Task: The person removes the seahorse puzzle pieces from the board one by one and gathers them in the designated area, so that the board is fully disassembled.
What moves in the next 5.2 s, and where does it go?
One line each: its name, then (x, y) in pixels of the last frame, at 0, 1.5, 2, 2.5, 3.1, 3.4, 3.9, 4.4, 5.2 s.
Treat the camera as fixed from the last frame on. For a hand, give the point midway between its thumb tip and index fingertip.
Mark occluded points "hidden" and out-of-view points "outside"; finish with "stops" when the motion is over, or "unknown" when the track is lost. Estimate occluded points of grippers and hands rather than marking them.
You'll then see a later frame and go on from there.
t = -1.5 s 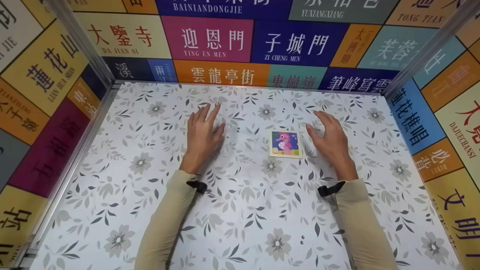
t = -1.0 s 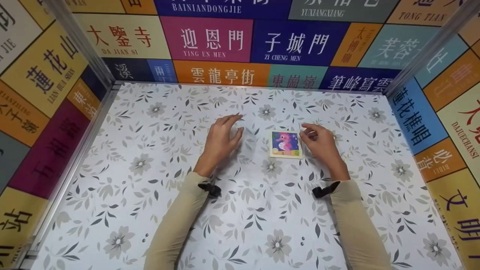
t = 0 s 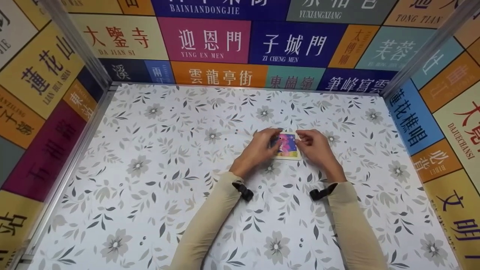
left hand: (286, 133) (296, 135) stops

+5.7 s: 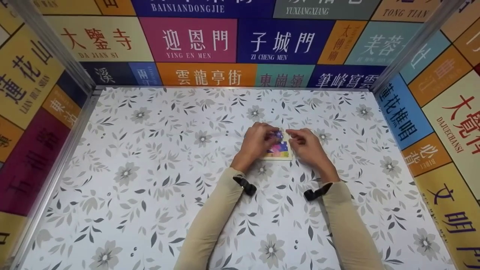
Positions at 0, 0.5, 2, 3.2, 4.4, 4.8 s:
dark blue corner puzzle piece with bubbles: (278, 135) (264, 131) (249, 137) hidden hidden hidden
left hand: (283, 130) (267, 126) (252, 132) (267, 135) (278, 133) (279, 133)

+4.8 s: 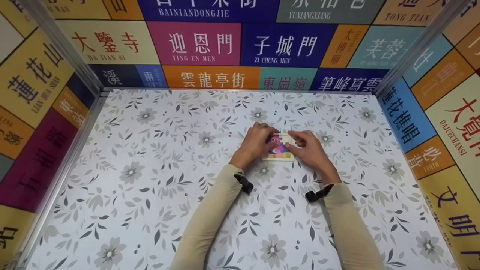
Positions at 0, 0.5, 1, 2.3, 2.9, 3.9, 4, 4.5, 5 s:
pink seahorse head puzzle piece: (276, 140) (276, 140) (276, 140) (276, 139) (271, 132) (240, 136) (240, 137) (241, 138) hidden
left hand: (282, 134) (283, 134) (282, 135) (280, 135) (273, 128) (243, 132) (244, 133) (244, 134) (253, 132)

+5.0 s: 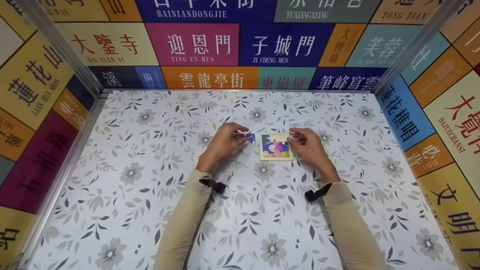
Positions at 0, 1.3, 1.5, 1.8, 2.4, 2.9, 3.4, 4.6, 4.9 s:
teal-blue corner puzzle piece: (265, 138) (265, 138) (265, 138) (265, 138) (265, 138) (267, 139) (266, 137) (247, 131) (232, 135)
left hand: (252, 132) (274, 139) (274, 139) (274, 139) (273, 138) (274, 137) (273, 135) (250, 129) (238, 131)

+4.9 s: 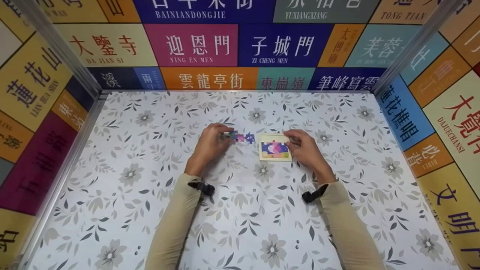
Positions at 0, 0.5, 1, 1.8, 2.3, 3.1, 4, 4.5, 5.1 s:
left hand: (237, 131) (232, 135) (231, 135) (233, 133) (267, 142) (283, 144) stops

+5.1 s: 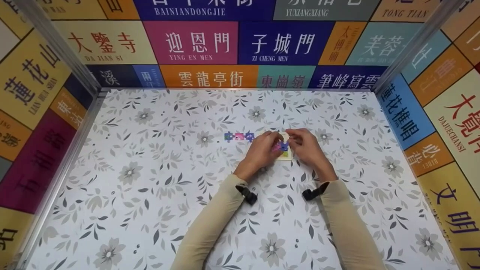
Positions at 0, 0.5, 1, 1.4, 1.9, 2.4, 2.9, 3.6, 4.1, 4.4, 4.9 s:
blue-purple edge puzzle piece: (284, 146) (285, 146) (284, 147) (280, 145) (259, 139) (252, 144) (251, 145) (251, 145) (251, 145) hidden hidden
left hand: (285, 142) (284, 140) (284, 143) (282, 138) (261, 132) (254, 139) (253, 143) (255, 143) (256, 143) (266, 143) (277, 141)

